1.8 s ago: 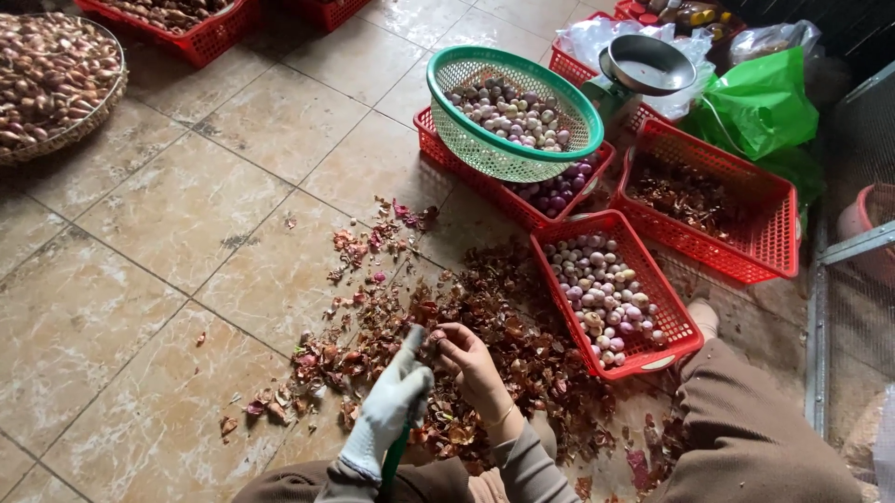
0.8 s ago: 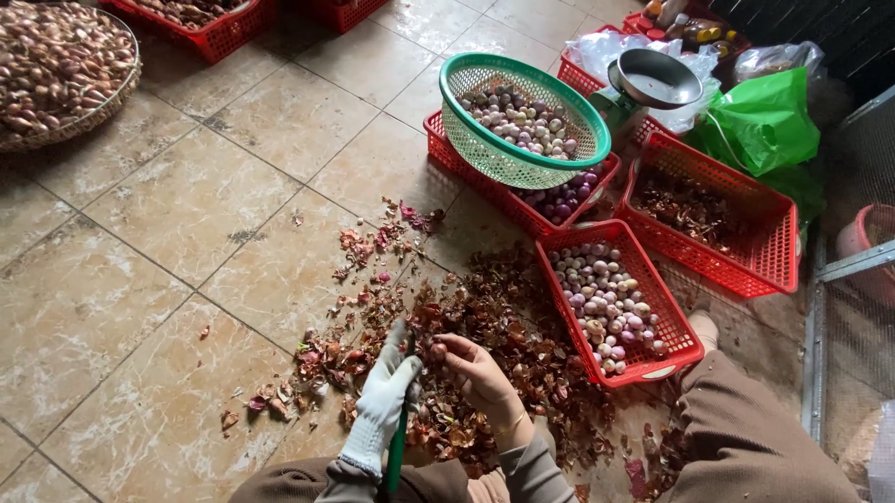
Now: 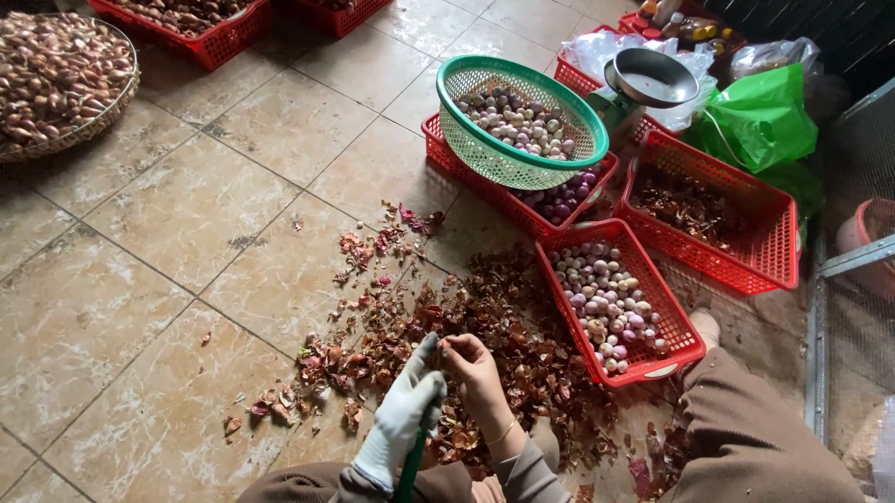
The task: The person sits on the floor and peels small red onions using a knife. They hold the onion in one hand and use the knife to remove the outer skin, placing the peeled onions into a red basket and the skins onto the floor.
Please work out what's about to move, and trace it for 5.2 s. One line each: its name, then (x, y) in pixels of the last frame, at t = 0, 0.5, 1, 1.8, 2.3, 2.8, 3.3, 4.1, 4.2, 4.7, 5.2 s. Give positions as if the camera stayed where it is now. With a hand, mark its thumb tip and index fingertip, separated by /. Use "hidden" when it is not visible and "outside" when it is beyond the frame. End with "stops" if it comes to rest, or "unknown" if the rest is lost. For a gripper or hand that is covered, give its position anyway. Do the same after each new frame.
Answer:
left hand: (439, 377)/(437, 335) (437, 376)/(437, 343) (435, 379)/(437, 341) (442, 385)/(439, 342) (429, 369)/(427, 340) (418, 366)/(410, 333) (439, 385)/(435, 336) (441, 387)/(439, 340) (441, 386)/(438, 342) (438, 380)/(438, 339) (430, 372)/(430, 334)

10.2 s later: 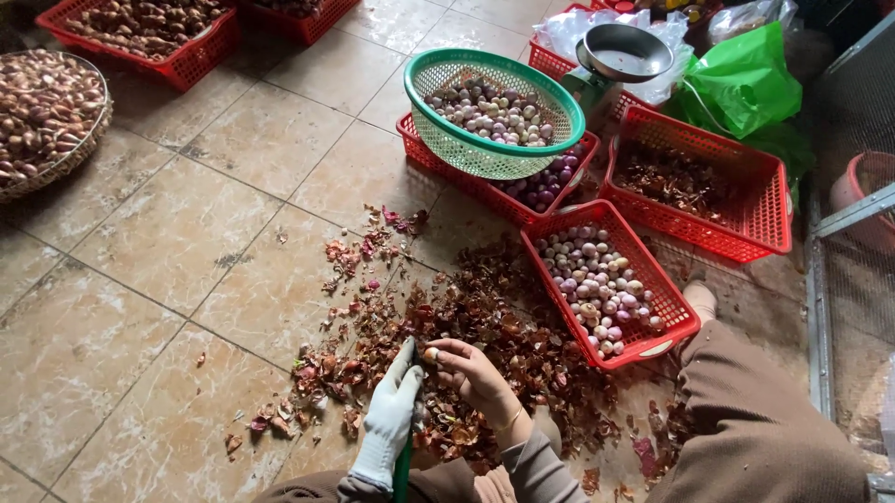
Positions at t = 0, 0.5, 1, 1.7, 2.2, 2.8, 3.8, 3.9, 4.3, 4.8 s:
left hand: (417, 374)/(411, 340) (430, 381)/(429, 342) (426, 377)/(429, 339) (431, 381)/(431, 340) (429, 379)/(432, 343) (416, 372)/(419, 340) (415, 372)/(417, 340) (419, 375)/(421, 341) (417, 373)/(425, 342) (425, 377)/(429, 342)

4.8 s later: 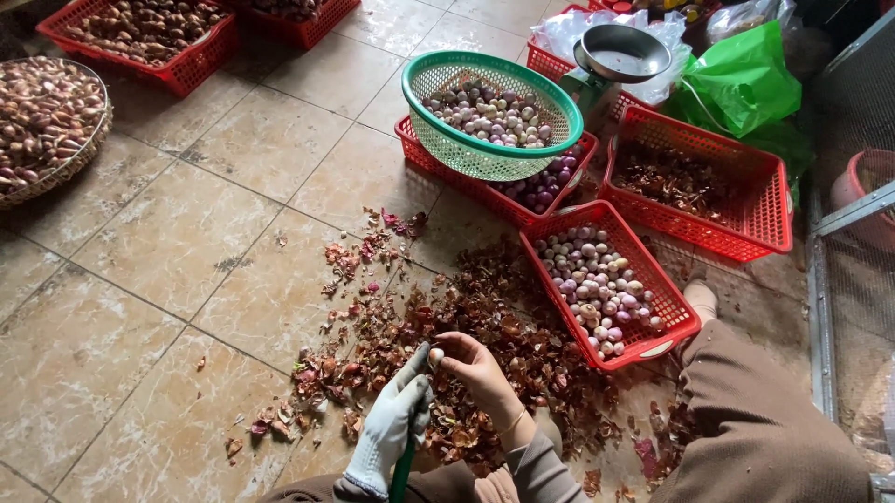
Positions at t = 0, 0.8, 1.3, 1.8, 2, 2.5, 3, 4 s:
green-handled knife: (410, 439) (415, 439) (415, 438) (414, 438) (412, 436) (406, 438) (392, 437) (251, 424)
left hand: (425, 379)/(428, 344) (428, 382)/(427, 343) (425, 379)/(426, 343) (425, 381)/(421, 342) (420, 379)/(423, 340) (408, 372)/(406, 344) (392, 372)/(387, 339) (211, 391)/(217, 397)
right hand: (439, 363)/(434, 337) (441, 358)/(438, 342) (440, 357)/(435, 343) (441, 360)/(436, 345) (441, 361)/(436, 341) (439, 362)/(430, 340) (516, 317)/(508, 304) (348, 374)/(336, 368)

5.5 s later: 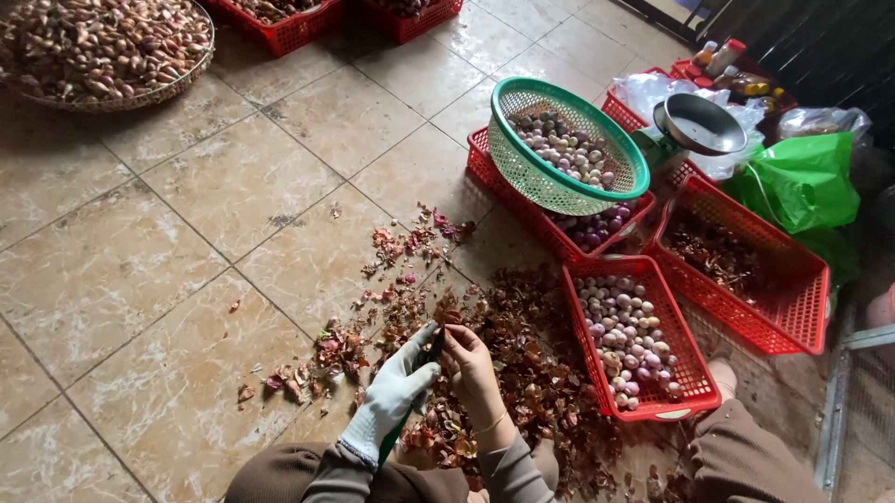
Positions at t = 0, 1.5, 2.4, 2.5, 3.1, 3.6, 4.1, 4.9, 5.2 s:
green-handled knife: (406, 408) (411, 413) (387, 400) (383, 398) (424, 416) (423, 421) (429, 428) (438, 425) (431, 435)
left hand: (435, 372)/(435, 322) (431, 363)/(439, 332) (404, 346)/(390, 315) (400, 345)/(385, 315) (455, 388)/(458, 348) (452, 372)/(444, 334) (457, 377)/(465, 352) (467, 395)/(469, 344) (456, 375)/(461, 357)
right hand: (448, 336)/(443, 327) (460, 345)/(451, 326) (462, 381)/(454, 372) (445, 410)/(428, 398) (460, 368)/(465, 358) (475, 355)/(471, 341) (471, 366)/(461, 354) (477, 362)/(472, 351) (464, 376)/(461, 362)

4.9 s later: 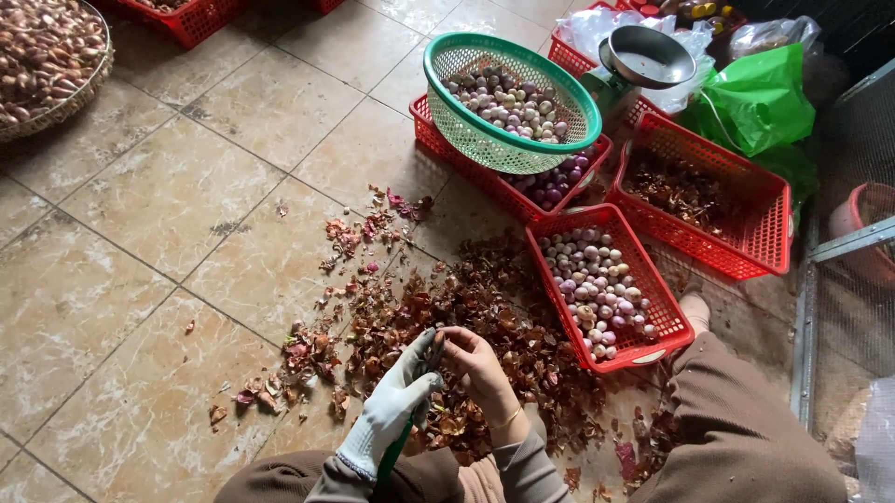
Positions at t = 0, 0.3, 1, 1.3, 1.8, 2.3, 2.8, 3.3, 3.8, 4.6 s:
left hand: (435, 380)/(432, 327) (421, 362)/(427, 341) (424, 365)/(425, 328) (432, 371)/(429, 327) (425, 367)/(434, 329) (433, 371)/(434, 329) (427, 371)/(438, 333) (428, 367)/(439, 336) (428, 369)/(434, 333) (419, 362)/(428, 329)
right hand: (443, 344)/(437, 333) (432, 361)/(428, 346) (445, 344)/(440, 335) stops

